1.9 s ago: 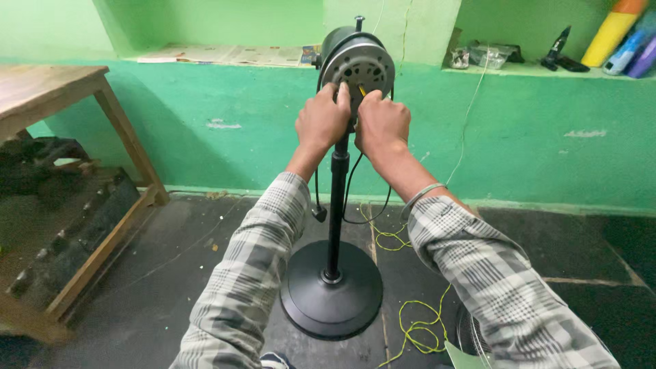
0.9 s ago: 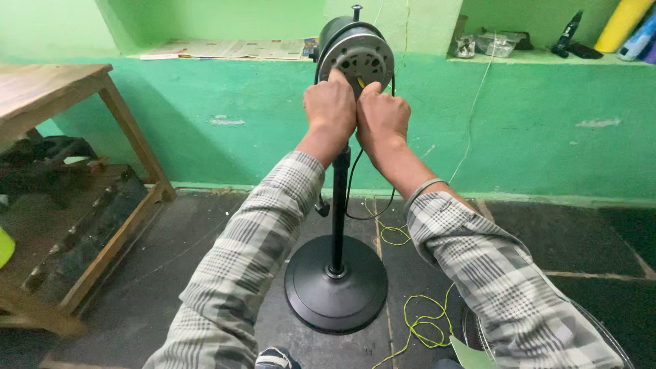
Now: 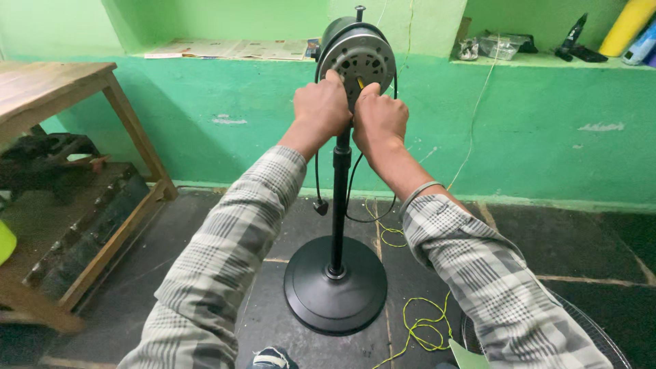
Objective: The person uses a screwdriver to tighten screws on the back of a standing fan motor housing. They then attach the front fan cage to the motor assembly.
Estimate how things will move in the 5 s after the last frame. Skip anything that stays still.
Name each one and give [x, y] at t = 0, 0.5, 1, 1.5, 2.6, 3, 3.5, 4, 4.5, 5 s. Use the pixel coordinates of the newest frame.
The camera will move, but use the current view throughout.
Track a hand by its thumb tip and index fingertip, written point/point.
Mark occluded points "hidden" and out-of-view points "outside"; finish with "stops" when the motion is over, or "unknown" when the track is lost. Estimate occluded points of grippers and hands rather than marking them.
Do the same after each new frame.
black-handled screwdriver: hidden [343, 88] [341, 89] hidden [343, 91] [338, 87] [345, 76] [344, 95] [342, 114] [354, 85]
left hand: [345, 111]/[330, 86] [354, 102]/[352, 103] [355, 85]/[337, 99] [351, 78]/[347, 102] [350, 93]/[339, 116] [348, 89]/[333, 84] [347, 85]/[329, 35] [356, 95]/[329, 33] [349, 71]/[335, 35] [330, 70]/[343, 36]
right hand: [361, 118]/[374, 101] [367, 118]/[375, 101] [369, 119]/[377, 100] [368, 122]/[377, 99] [362, 120]/[377, 99] [362, 120]/[379, 98] [359, 118]/[377, 98] [340, 114]/[353, 116] [343, 92]/[337, 113] [354, 94]/[355, 70]

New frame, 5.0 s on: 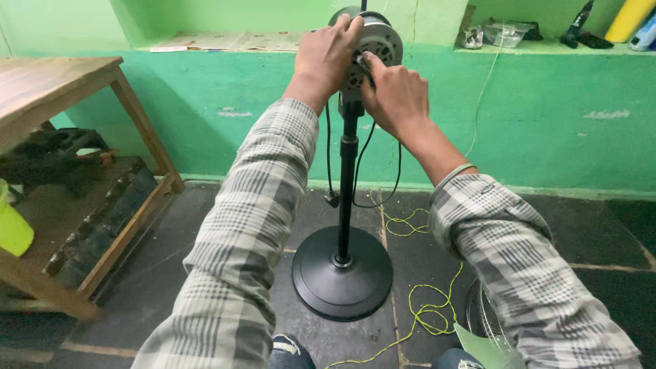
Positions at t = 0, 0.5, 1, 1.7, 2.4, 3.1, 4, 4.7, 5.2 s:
black-handled screwdriver: [367, 72] [383, 58] [373, 65] [383, 64] [380, 65] [377, 61] [372, 69] [375, 65] [373, 61]
left hand: [342, 58]/[355, 23] [354, 47]/[372, 11] [357, 34]/[370, 16] [354, 37]/[371, 13] [353, 38]/[370, 13] [348, 41]/[366, 12] [350, 44]/[368, 15] stops
right hand: [366, 81]/[368, 57] [367, 57]/[371, 50] [361, 63]/[369, 58] [367, 58]/[373, 55] [367, 60]/[373, 51] [365, 62]/[371, 47] [363, 65]/[369, 51] [365, 70]/[369, 51] [364, 59]/[366, 49]

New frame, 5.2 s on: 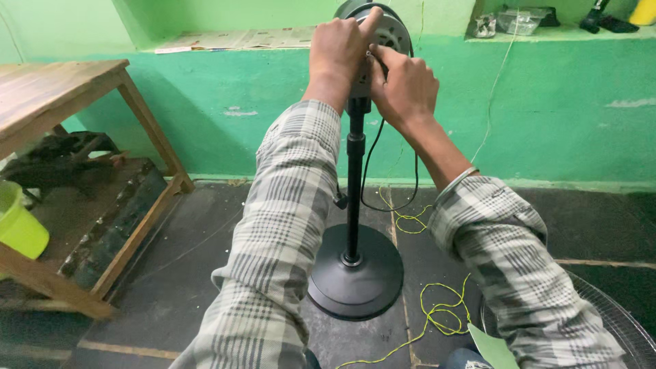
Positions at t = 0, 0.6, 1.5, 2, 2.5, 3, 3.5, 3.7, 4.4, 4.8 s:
black-handled screwdriver: [379, 64] [386, 75] [413, 129] [422, 187] [407, 248] [406, 290] [405, 322] [399, 325] stops
silver wire fan cage: [605, 323] [605, 323] [605, 323] [605, 323] [605, 323] [605, 323] [605, 323] [605, 323] [528, 291] [517, 276]
left hand: [355, 45]/[371, 8] [352, 48]/[373, 10] [354, 44]/[369, 20] unknown
right hand: [370, 59]/[372, 48] [379, 79]/[388, 59] [399, 117]/[411, 116] [420, 167]/[416, 148] [409, 230]/[407, 243] [387, 295]/[392, 294] [402, 304]/[406, 292] [420, 285]/[423, 273] [509, 316]/[520, 317] [512, 294]/[523, 298]

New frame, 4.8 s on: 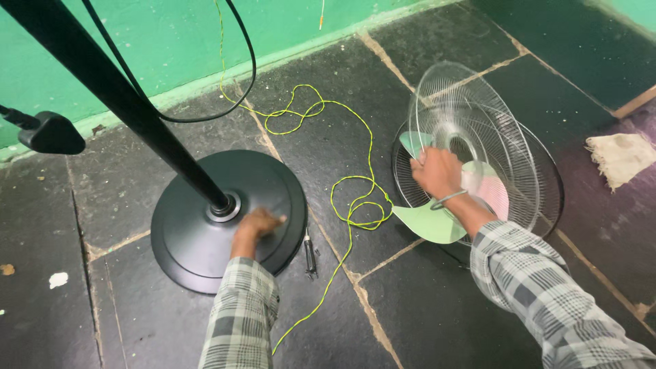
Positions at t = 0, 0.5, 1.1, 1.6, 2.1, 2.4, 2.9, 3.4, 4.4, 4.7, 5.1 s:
silver wire fan cage: [472, 154] [346, 92] [299, 142] [304, 157] outside hidden hidden hidden hidden hidden hidden
left hand: [286, 218]/[268, 215] [336, 112]/[285, 89] [272, 136]/[238, 105] [250, 145]/[228, 112] outside unknown
right hand: [412, 164]/[423, 163] [317, 169]/[333, 170] [252, 214]/[255, 197] [305, 162]/[323, 137] [423, 42]/[474, 22] outside outside [183, 14]/outside [262, 167]/[264, 168] [268, 112]/[271, 104] [223, 83]/[237, 53]

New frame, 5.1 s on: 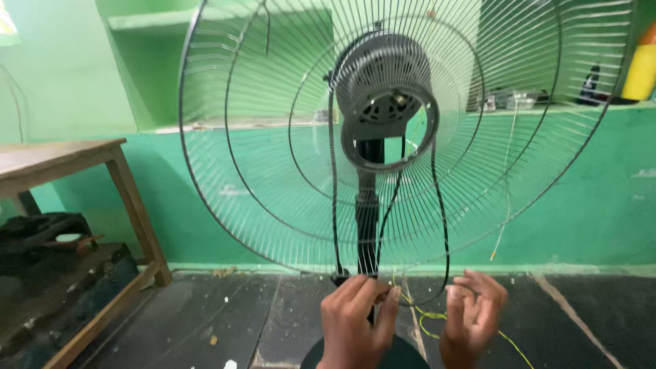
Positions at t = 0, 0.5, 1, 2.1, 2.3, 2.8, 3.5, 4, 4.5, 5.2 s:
silver wire fan cage: [390, 123] [390, 123] [390, 123] [390, 123] [390, 123] [390, 123] [390, 123] [373, 127] [376, 133] [364, 107]
small metal screw: hidden hidden hidden hidden hidden [391, 292] hidden hidden hidden [384, 265]
left hand: [395, 289]/[386, 294] [427, 342]/[417, 338] outside outside outside [266, 323]/[262, 305] [241, 282]/[231, 264] [254, 247]/[243, 234] [272, 254]/[296, 243] [225, 208]/[257, 219]
right hand: [456, 289]/[469, 276] [414, 325]/[424, 321] outside outside [404, 354]/[398, 347] [400, 305]/[394, 301] [404, 307]/[396, 292] [406, 294]/[395, 282] [429, 280]/[421, 257] [384, 275]/[390, 267]

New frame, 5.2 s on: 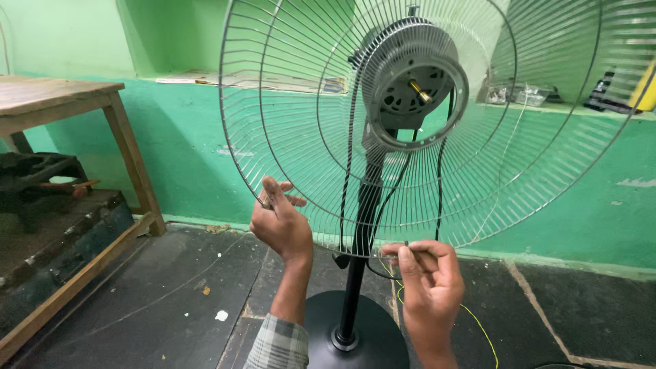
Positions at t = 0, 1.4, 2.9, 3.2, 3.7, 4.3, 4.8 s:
silver wire fan cage: [414, 98] [414, 81] [421, 84] [411, 80] [410, 81] [404, 88] [405, 85]
small metal screw: [406, 244] hidden [443, 129] [445, 78] [456, 45] [425, 33] [421, 38]
left hand: [266, 175]/[290, 187] [290, 181]/[285, 159] [251, 157]/[274, 160] [243, 159]/[278, 163] [228, 161]/[271, 151] [224, 164]/[267, 156] [224, 164]/[265, 156]
right hand: [405, 252]/[411, 246] [403, 247]/[403, 239] [448, 128]/[454, 122] [448, 82]/[454, 77] [458, 47]/[461, 41] [430, 40]/[431, 21] [430, 40]/[429, 26]

